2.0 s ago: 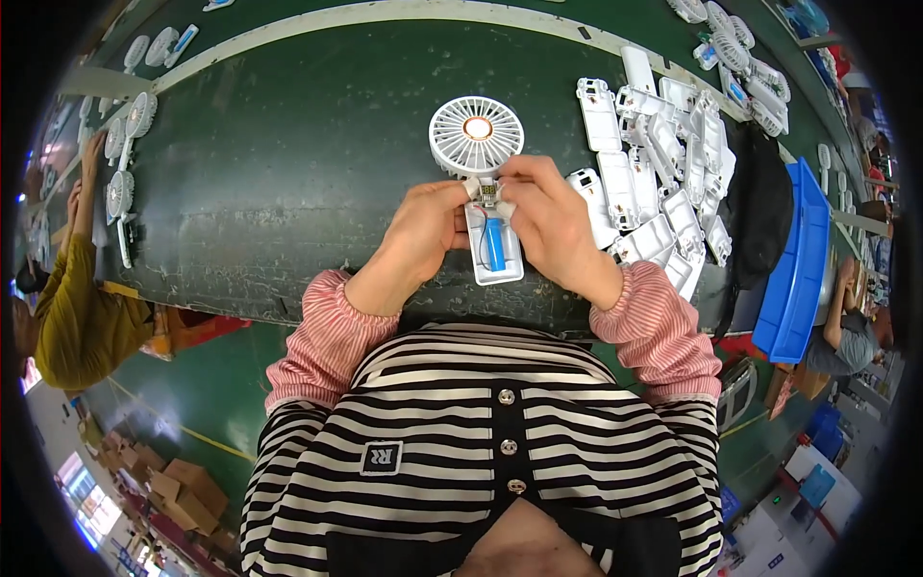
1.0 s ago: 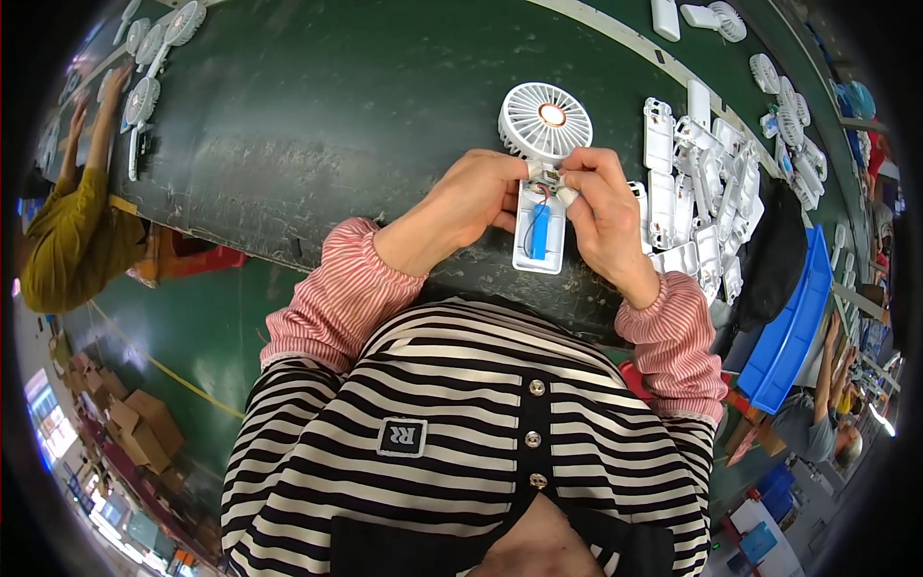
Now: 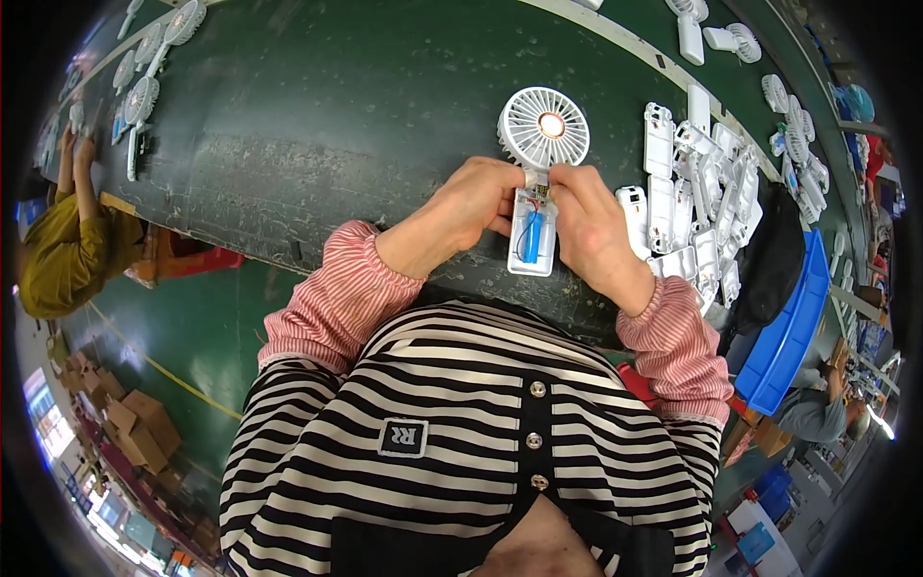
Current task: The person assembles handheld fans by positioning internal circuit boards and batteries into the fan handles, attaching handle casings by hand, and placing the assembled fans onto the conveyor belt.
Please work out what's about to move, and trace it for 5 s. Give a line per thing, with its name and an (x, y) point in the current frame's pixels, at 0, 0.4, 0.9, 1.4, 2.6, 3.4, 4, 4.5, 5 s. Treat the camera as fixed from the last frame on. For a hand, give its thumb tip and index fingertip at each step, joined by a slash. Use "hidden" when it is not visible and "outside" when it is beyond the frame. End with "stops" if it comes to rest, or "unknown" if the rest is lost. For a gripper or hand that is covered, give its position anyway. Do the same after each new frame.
white handheld fan with blue battery: (539, 172) (535, 173) (530, 171) (532, 172) (535, 178) (524, 147) (538, 175) (521, 165) (528, 178)
white handle cover: (633, 218) (633, 218) (633, 218) (633, 218) (633, 218) (633, 218) (633, 218) (629, 220) (601, 212)
left hand: (527, 172)/(540, 186) (528, 178)/(539, 188) (526, 199)/(532, 193) (527, 196)/(533, 193) (533, 194)/(542, 192) (526, 173)/(533, 158) (532, 203)/(540, 190) (520, 183)/(529, 178) (525, 193)/(533, 190)
right hand: (561, 213)/(556, 193) (555, 212)/(550, 194) (548, 213)/(546, 197) (544, 216)/(548, 198) (554, 215)/(553, 203) (541, 265)/(559, 208) (542, 277)/(535, 240) (616, 260)/(636, 238) (598, 252)/(627, 219)

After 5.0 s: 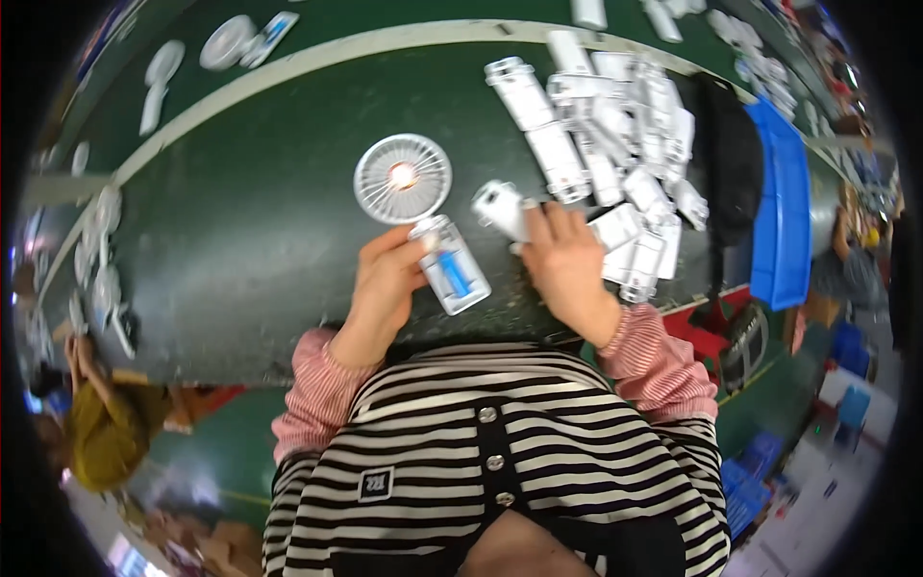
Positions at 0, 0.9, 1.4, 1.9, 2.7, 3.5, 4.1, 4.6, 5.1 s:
white handheld fan with blue battery: (423, 221) (418, 212) (419, 210) (423, 212) (431, 217) (291, 143) (162, 73) (174, 68) (174, 68)
white handle cover: (508, 213) (450, 256) (447, 255) (450, 259) (460, 265) (311, 191) (168, 96) (181, 85) (181, 85)
left hand: (424, 238)/(436, 227) (405, 208)/(444, 213) (405, 208)/(444, 211) (437, 221)/(451, 219) (446, 231)/(456, 224) (310, 165)/(317, 148) (200, 51)/(176, 45) (403, 14)/outside (152, 209)/(140, 207)
right hand: (526, 250)/(534, 207) (472, 281)/(471, 228) (463, 284)/(464, 232) (456, 286)/(466, 233) (448, 273)/(444, 258) (413, 222)/(411, 203) (408, 222)/(410, 206) (419, 213)/(413, 201) (437, 196)/(427, 187)

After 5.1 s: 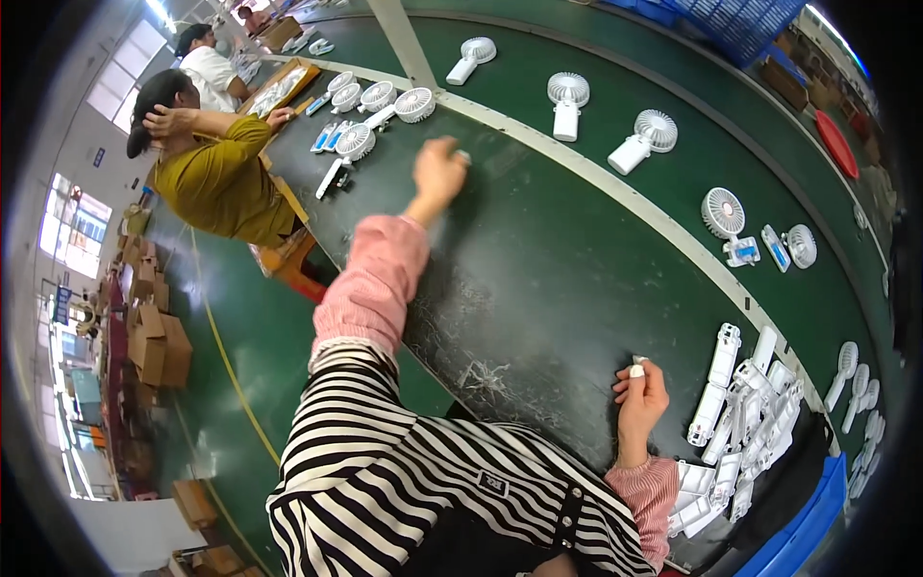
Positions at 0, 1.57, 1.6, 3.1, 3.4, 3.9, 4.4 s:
white handheld fan with blue battery: (346, 154) (624, 339) (623, 338) (652, 362) (652, 380) (637, 393) (631, 390)
left hand: (457, 155)/(450, 141) (595, 352)/(626, 306) (584, 345)/(614, 301) (586, 370)/(591, 349) (598, 360)/(614, 378) (604, 395)/(615, 387) (617, 403)/(620, 402)
right hand: (633, 370)/(633, 359) (675, 379)/(694, 366) (675, 376)/(697, 363) (684, 375)/(721, 343) (679, 392)/(717, 352) (679, 384)/(692, 351) (672, 367)/(678, 341)

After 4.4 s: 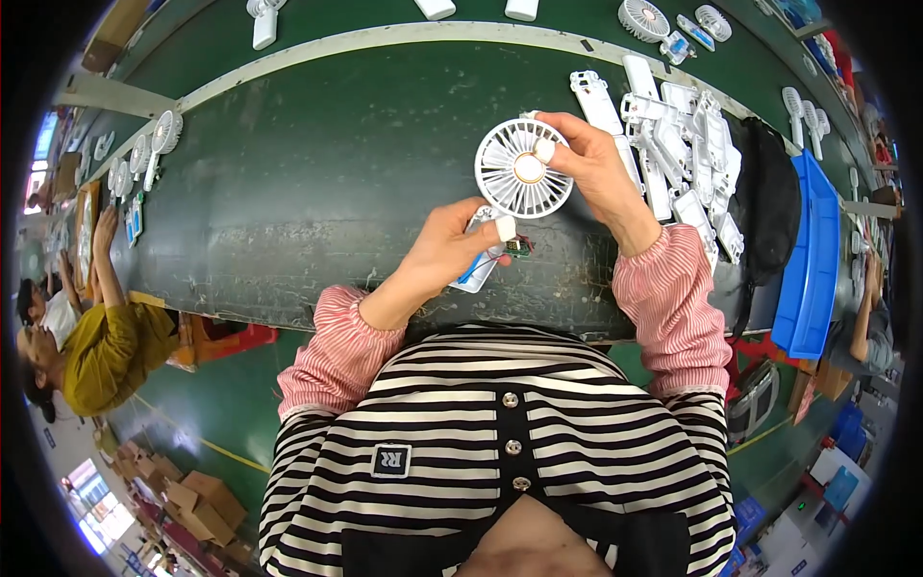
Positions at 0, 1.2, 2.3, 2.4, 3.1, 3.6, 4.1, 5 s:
white handheld fan with blue battery: (506, 202) (494, 206) (486, 165) (488, 172) (493, 185) (492, 184) (494, 188) (494, 198)
left hand: (506, 225)/(513, 221) (503, 213)/(511, 226) (486, 170)/(506, 172) (486, 175)/(504, 177) (472, 174)/(500, 176) (473, 176)/(497, 177) (477, 184)/(498, 186) (496, 217)/(503, 217)
right hand: (538, 148)/(528, 120) (534, 233)/(522, 225) (519, 209)/(514, 200) (519, 208)/(514, 196) (528, 195)/(522, 186) (528, 195)/(519, 187) (523, 214)/(515, 200) (518, 231)/(518, 219)

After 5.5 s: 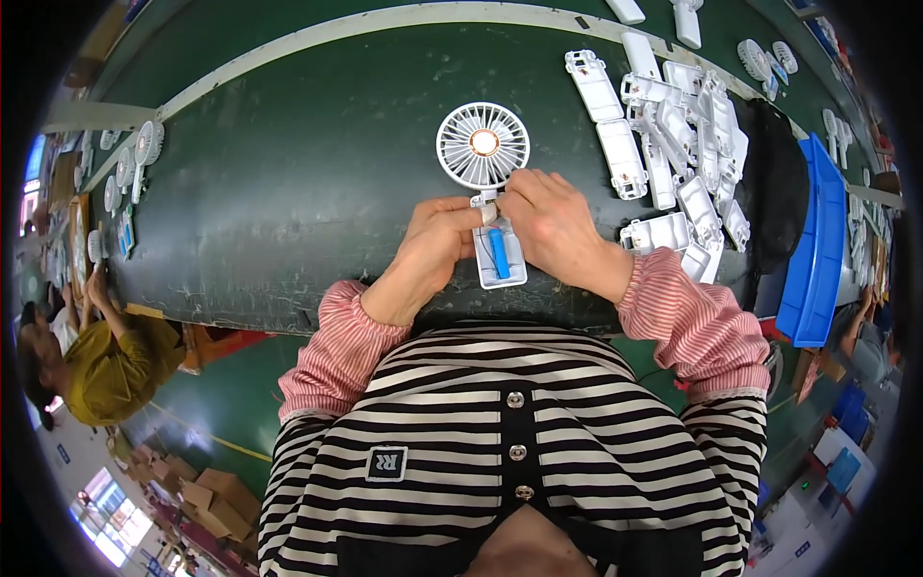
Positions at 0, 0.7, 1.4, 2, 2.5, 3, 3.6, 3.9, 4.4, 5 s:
white handheld fan with blue battery: (489, 189) (473, 177) (476, 186) (456, 187) (461, 193) (453, 188) (454, 186) (457, 188) (459, 179) (473, 183)
white handle cover: (593, 85) (593, 85) (596, 80) (533, 165) (540, 178) (478, 238) (478, 235) (482, 235) (493, 231) (502, 234)
left hand: (488, 207)/(498, 211) (479, 192)/(484, 177) (474, 194)/(487, 192) (471, 198)/(482, 194) (483, 202)/(495, 200) (453, 175)/(490, 185) (474, 183)/(497, 194) (483, 189)/(498, 194) (479, 190)/(494, 185) (493, 207)/(503, 182)
right hand: (516, 220)/(515, 213) (481, 228)/(522, 162) (588, 99)/(610, 74) (549, 191)/(556, 138) (554, 205)/(570, 161) (510, 264)/(514, 209) (504, 262)/(514, 215) (502, 263)/(511, 207) (498, 246)/(511, 222) (490, 246)/(489, 225)

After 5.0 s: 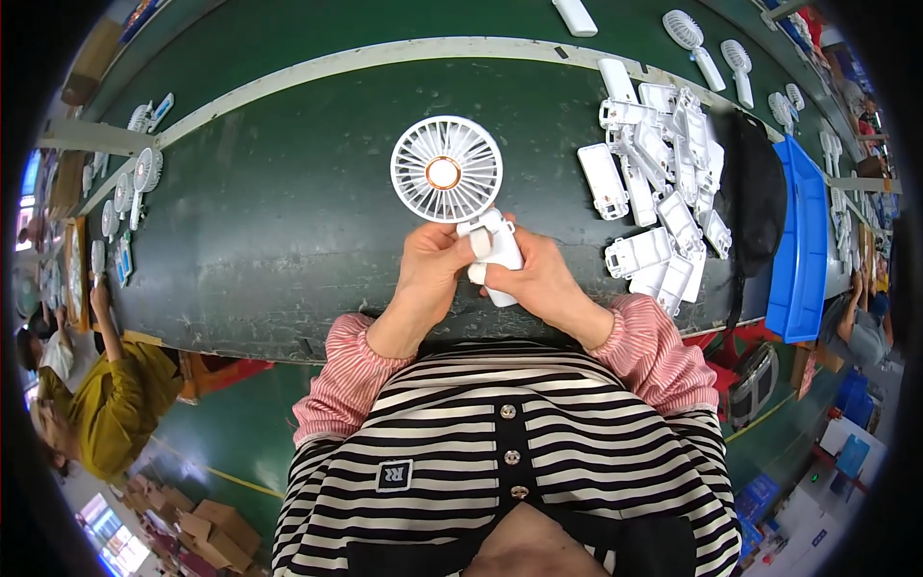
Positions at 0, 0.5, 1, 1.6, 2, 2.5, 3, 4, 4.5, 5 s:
white handheld fan with blue battery: (464, 211) (440, 174) (395, 2) outside stops
white handle cover: (493, 257) (467, 224) (393, 26) outside stops
white handheld fan with blue battery: (150, 114) (150, 114) (150, 114) (150, 114) (150, 114) (150, 114) (190, 82) (219, 68) (410, 78) (423, 152)
left hand: (483, 233)/(491, 209) (448, 195)/(459, 175) (386, 49)/(371, 35) (399, 81)/(388, 63) (429, 97)/(421, 81) (353, 74)/(346, 61) (242, 59)/(221, 73) (234, 50)/(235, 47) (340, 125)/(345, 107) (342, 204)/(322, 176)
right hand: (482, 270)/(479, 251) (464, 219)/(454, 217) (434, 164)/(440, 155) (433, 160)/(437, 151) (462, 158)/(452, 147) (470, 160)/(461, 149) (474, 177)/(465, 162) (440, 163)/(437, 151) (471, 139)/(492, 119) (508, 126)/(539, 92)

